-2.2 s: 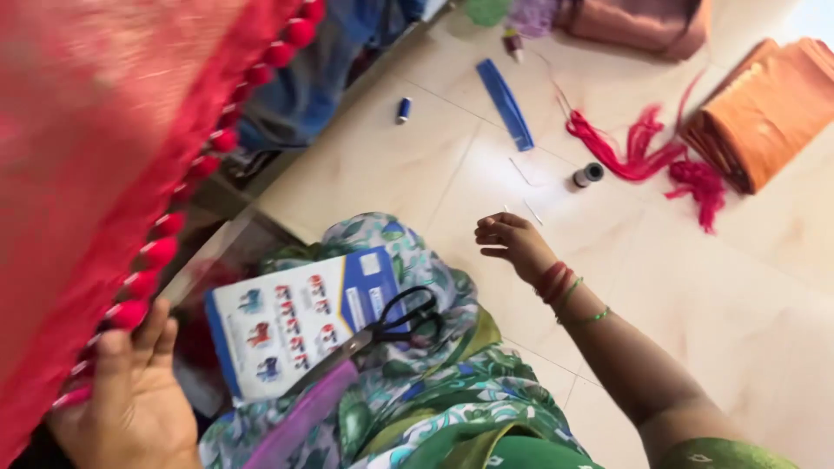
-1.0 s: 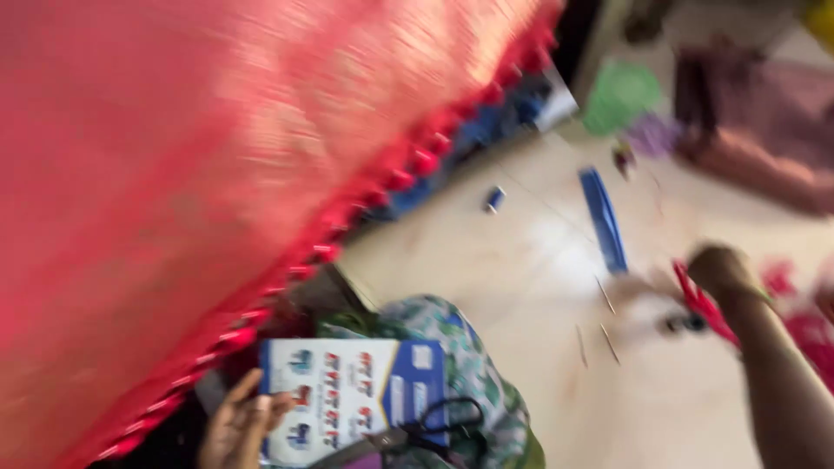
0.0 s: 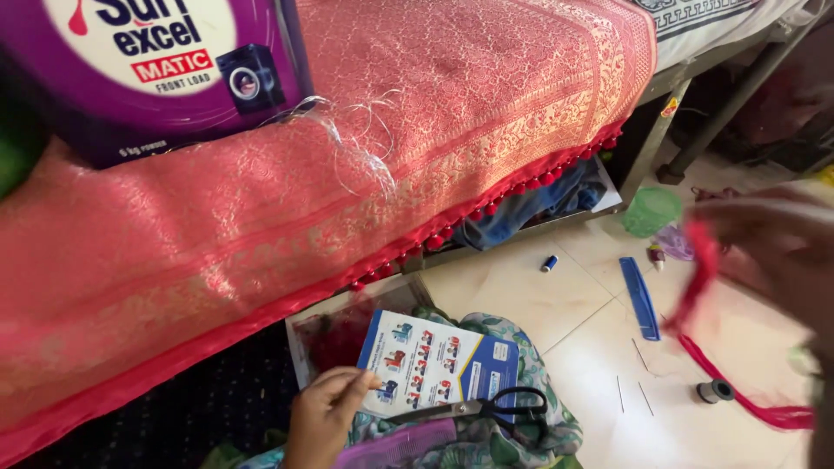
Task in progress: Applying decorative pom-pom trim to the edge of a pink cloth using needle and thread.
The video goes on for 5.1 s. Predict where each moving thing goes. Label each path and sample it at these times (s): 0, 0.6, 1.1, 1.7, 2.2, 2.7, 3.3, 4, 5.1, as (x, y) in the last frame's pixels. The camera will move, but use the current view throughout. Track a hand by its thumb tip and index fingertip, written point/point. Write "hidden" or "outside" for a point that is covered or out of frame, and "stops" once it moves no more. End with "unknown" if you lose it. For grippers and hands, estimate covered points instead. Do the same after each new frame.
red thread bundle with needle: hidden (509, 333) (547, 325) (473, 350) (411, 370) (449, 343) (473, 349) (467, 342) (444, 364)
pink comb: (397, 443) (397, 443) (397, 443) (397, 443) (397, 443) (397, 443) (466, 357) (522, 286) (495, 332)
left hand: (362, 373)/(370, 376) (456, 378)/(447, 380) (411, 397)/(407, 423) (462, 396)/(466, 368) (381, 367)/(380, 350) (355, 373)/(358, 363) (391, 367)/(397, 363) (389, 374)/(398, 373) (356, 439)/(362, 440)

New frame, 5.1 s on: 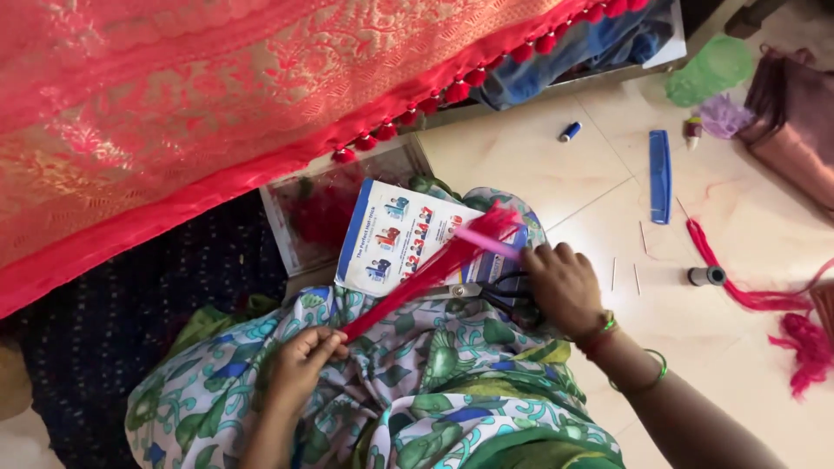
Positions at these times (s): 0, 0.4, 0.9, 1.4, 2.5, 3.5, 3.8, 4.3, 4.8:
red thread bundle with needle: (427, 274) (425, 271) (422, 281) (428, 289) hidden (598, 144) (411, 277) (503, 179) hidden
pink comb: (490, 244) (512, 219) (475, 255) (519, 221) (436, 271) stops
pink and gold cloth with pom-pom trim: (222, 91) (222, 91) (222, 91) (222, 91) (222, 91) (222, 91) (222, 91) (222, 91) (162, 80)
left hand: (334, 339)/(341, 339) (325, 341)/(332, 341) (328, 345)/(337, 344) (335, 350)/(343, 349) (349, 315)/(337, 296) (372, 277)/(366, 262) (433, 274)/(433, 221) (264, 302)/(239, 274) (308, 210)/(311, 187)
right hand: (550, 252)/(548, 244) (545, 256)/(540, 245) (541, 258)/(535, 248) (539, 263)/(536, 253) (339, 325)/(316, 315) (646, 108)/(627, 101) (419, 252)/(399, 245) (694, 45)/(684, 38) (427, 203)/(422, 203)

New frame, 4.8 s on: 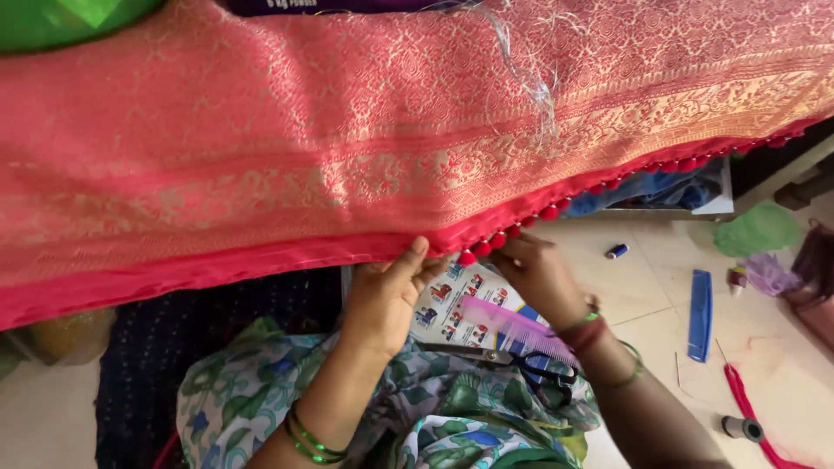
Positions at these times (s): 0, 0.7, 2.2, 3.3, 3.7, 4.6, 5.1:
pink and gold cloth with pom-pom trim: (391, 137) (370, 157) (456, 146) (439, 148) (447, 154) (449, 147) (441, 150)
left hand: (414, 246)/(417, 227) (441, 282)/(444, 275) (447, 289)/(452, 263) (449, 290)/(452, 266) (448, 288)/(450, 262) (431, 271)/(446, 300) (450, 274)/(453, 291)
right hand: (499, 266)/(495, 264) (470, 280)/(461, 284) (465, 285)/(458, 289) (465, 284)/(460, 286) (467, 285)/(461, 286) (446, 293)/(444, 284) (513, 260)/(520, 249)

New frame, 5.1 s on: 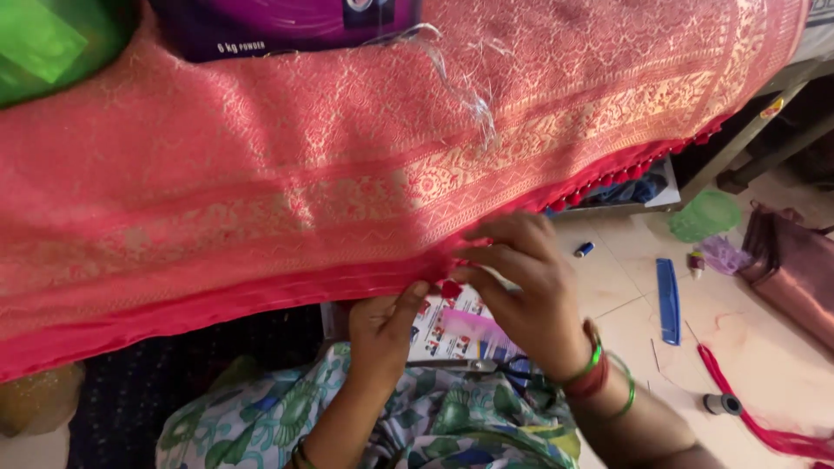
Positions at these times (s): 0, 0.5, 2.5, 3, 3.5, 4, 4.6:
red thread bundle with needle: hidden hidden (592, 272) (430, 348) (411, 298) (402, 296) (400, 295)
pink and gold cloth with pom-pom trim: (384, 169) (375, 165) (356, 169) (356, 149) (376, 155) (355, 153) (334, 194)
left hand: (417, 286)/(423, 302) (403, 272)/(422, 284) (407, 282)/(402, 268) (400, 271)/(417, 273) (402, 303)/(413, 302) (398, 267)/(409, 268) (403, 256)/(412, 260)
right hand: (467, 263)/(470, 251) (434, 291)/(429, 286) (791, 354)/(775, 348) (490, 396)/(471, 404) (410, 264)/(398, 276) (407, 290)/(409, 280) (414, 269)/(421, 275)

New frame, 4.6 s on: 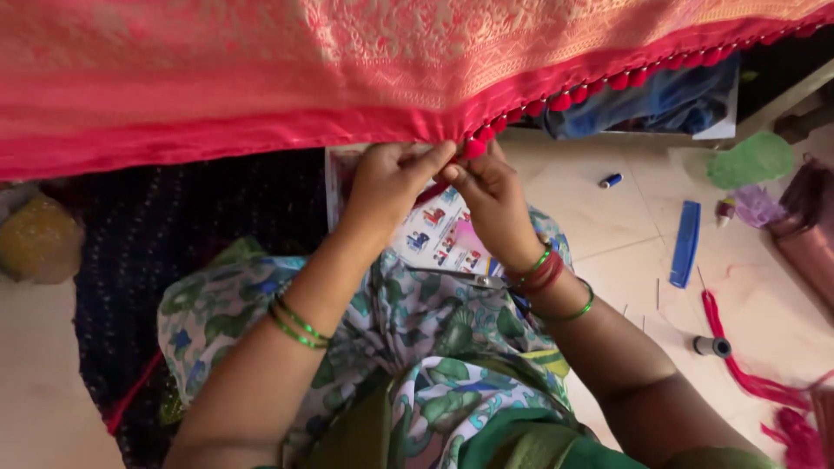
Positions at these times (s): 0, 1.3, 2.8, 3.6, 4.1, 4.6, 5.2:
red thread bundle with needle: (431, 193) (434, 194) (425, 196) (415, 199) (408, 201) (386, 206) (373, 206)
pink comb: (469, 236) (530, 224) (526, 204) (536, 262) stops
black-handled scissors: (485, 280) (485, 280) (485, 280) (511, 295) (510, 300) (568, 333) (574, 227)
pink and gold cloth with pom-pom trim: (378, 65) outside (390, 4) (438, 0) (437, 6) (384, 8) (370, 8)
left hand: (444, 148)/(451, 157) (439, 152)/(450, 149) (434, 151)/(443, 164) (447, 138)/(446, 120) (455, 142)/(452, 118) (448, 157)/(447, 155) (447, 171)/(449, 156)
right hand: (451, 168)/(456, 177) (514, 216)/(485, 221) (509, 212)/(485, 203) (539, 341)/(520, 323) (550, 340)/(532, 311) (592, 358)/(566, 338) (591, 290)/(612, 261)

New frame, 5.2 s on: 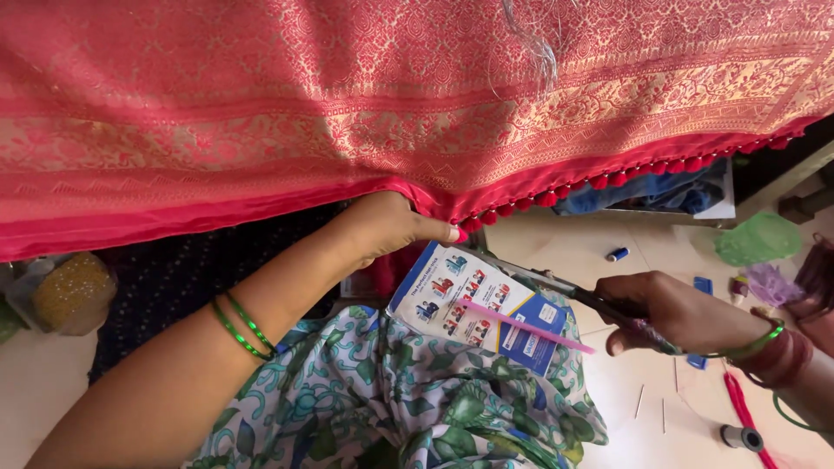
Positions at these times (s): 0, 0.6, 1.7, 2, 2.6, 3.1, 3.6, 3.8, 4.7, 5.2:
red thread bundle with needle: (388, 271) (397, 265) (445, 254) (441, 256) (446, 263) (429, 250) (436, 245) (429, 246) (448, 264) (432, 243)
pink comb: (524, 326) (524, 326) (545, 313) (505, 333) stops
black-handled scissors: (580, 294) (586, 292) (663, 344) stops
pink and gold cloth with pom-pom trim: (391, 104) (402, 99) (449, 111) (432, 106) (451, 122) (448, 112) (431, 111) (444, 115) (436, 119) (447, 118)
left hand: (458, 240)/(459, 226) (457, 226)/(459, 210) (453, 220)/(452, 195) (441, 239)/(451, 245) (456, 251)/(447, 233) (456, 255)/(452, 250) (444, 239)/(452, 240) (459, 261)/(450, 257) (455, 238)/(462, 241) (450, 246)/(443, 233)
right hand: (601, 357)/(622, 327) (596, 350)/(609, 322) (516, 341)/(523, 302) (502, 338)/(497, 308) (460, 242)/(449, 256) (457, 235)/(447, 231) (452, 244)/(449, 222) (455, 234)/(443, 239) (452, 256)/(447, 264) (458, 234)/(443, 256)

